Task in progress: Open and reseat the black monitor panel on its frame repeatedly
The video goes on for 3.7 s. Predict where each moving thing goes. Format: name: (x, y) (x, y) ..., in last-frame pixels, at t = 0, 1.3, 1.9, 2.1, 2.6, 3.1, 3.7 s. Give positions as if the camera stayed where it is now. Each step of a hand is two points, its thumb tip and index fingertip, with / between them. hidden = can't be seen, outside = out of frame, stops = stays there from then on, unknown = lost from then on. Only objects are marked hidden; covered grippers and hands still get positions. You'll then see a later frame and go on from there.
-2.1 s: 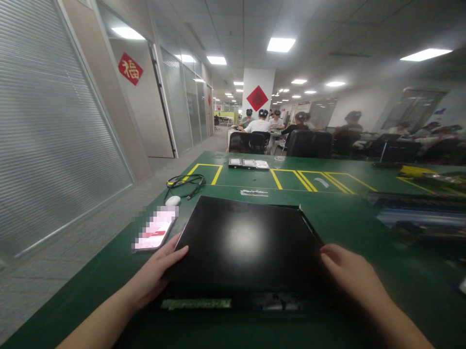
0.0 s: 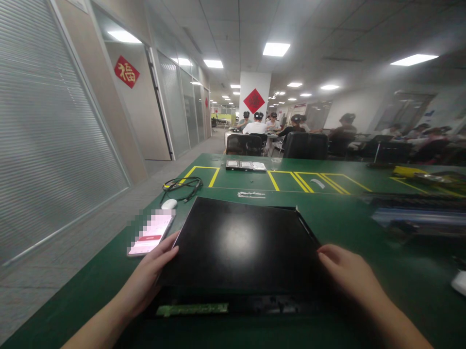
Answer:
left hand: (181, 242)/(185, 230) (187, 260)/(187, 244) (184, 259)/(184, 244) (182, 256)/(184, 244) (182, 256)/(184, 244) (182, 263)/(185, 244) (173, 294)/(189, 260)

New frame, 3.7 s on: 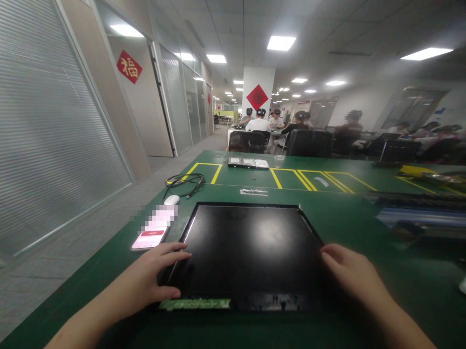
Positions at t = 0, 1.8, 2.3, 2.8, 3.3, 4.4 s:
right hand: (324, 253)/(319, 255) (324, 253)/(319, 256) (324, 254)/(318, 256) (324, 252)/(317, 254) (331, 249)/(325, 242) (324, 253)/(320, 243)

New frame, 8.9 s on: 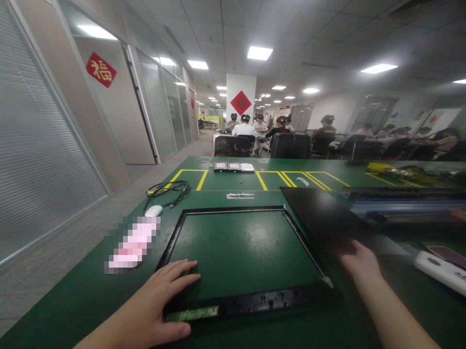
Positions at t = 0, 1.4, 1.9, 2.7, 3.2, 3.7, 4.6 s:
flat black monitor panel: (333, 219) hidden (264, 231) (236, 246) (220, 238) (222, 238) (229, 243)
left hand: (185, 329)/(199, 276) (180, 277)/(191, 246) (144, 246)/(169, 243) (127, 256)/(132, 239) (116, 253)/(132, 224) (129, 263)/(141, 228) (143, 268)/(153, 238)

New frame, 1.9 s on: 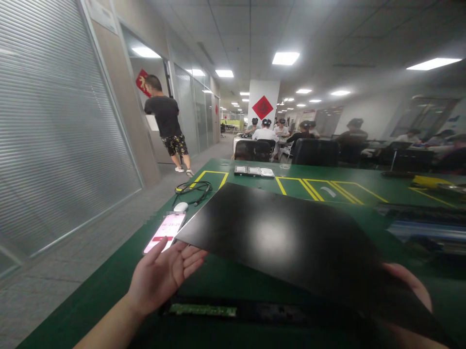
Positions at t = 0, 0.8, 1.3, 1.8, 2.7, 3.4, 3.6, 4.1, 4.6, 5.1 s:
flat black monitor panel: (284, 239) (257, 251) (241, 240) (243, 240) (249, 246) stops
left hand: (177, 237)/(197, 238) (163, 244)/(168, 230) (156, 240)/(168, 217) (166, 250)/(174, 221) (175, 257)/(183, 231) (175, 257)/(182, 231) (175, 259)/(181, 231) (176, 258)/(182, 232) (178, 260)/(183, 234) (183, 259)/(186, 235)
right hand: (375, 262)/(384, 266) (337, 265)/(324, 262) (334, 257)/(327, 246) (335, 254)/(329, 248) (336, 254)/(331, 251) stops

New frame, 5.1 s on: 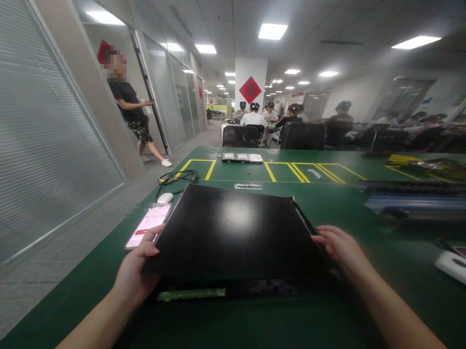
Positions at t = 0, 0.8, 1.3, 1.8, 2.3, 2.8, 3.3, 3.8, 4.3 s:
left hand: (165, 250)/(168, 226) (168, 252)/(171, 227) (167, 253)/(171, 229) (169, 254)/(174, 229) (169, 254)/(174, 227) (171, 253)/(175, 228) stops
right hand: (318, 230)/(316, 229) (319, 231)/(318, 230) (320, 231)/(319, 231) (320, 231)/(319, 231) (320, 232)/(319, 232) (321, 233)/(319, 234) (319, 235)/(317, 236) (317, 235)/(316, 238) (316, 236)/(316, 241)

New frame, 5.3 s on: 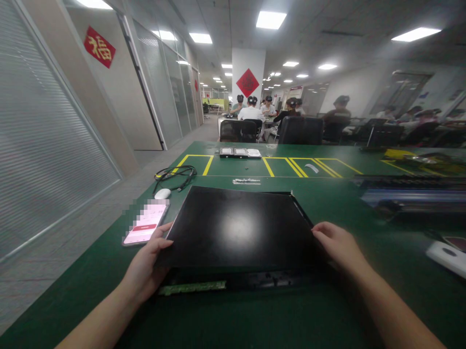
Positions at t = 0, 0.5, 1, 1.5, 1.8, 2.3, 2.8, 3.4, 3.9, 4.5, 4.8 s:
left hand: (176, 243)/(177, 223) (180, 241)/(178, 223) (181, 243)/(180, 225) (181, 244)/(182, 226) (182, 244)/(183, 227) (178, 240)/(180, 224) (177, 238)/(181, 226) (184, 245)/(184, 234) (185, 248)/(183, 239) (184, 246)/(184, 240) (184, 251)/(186, 237)

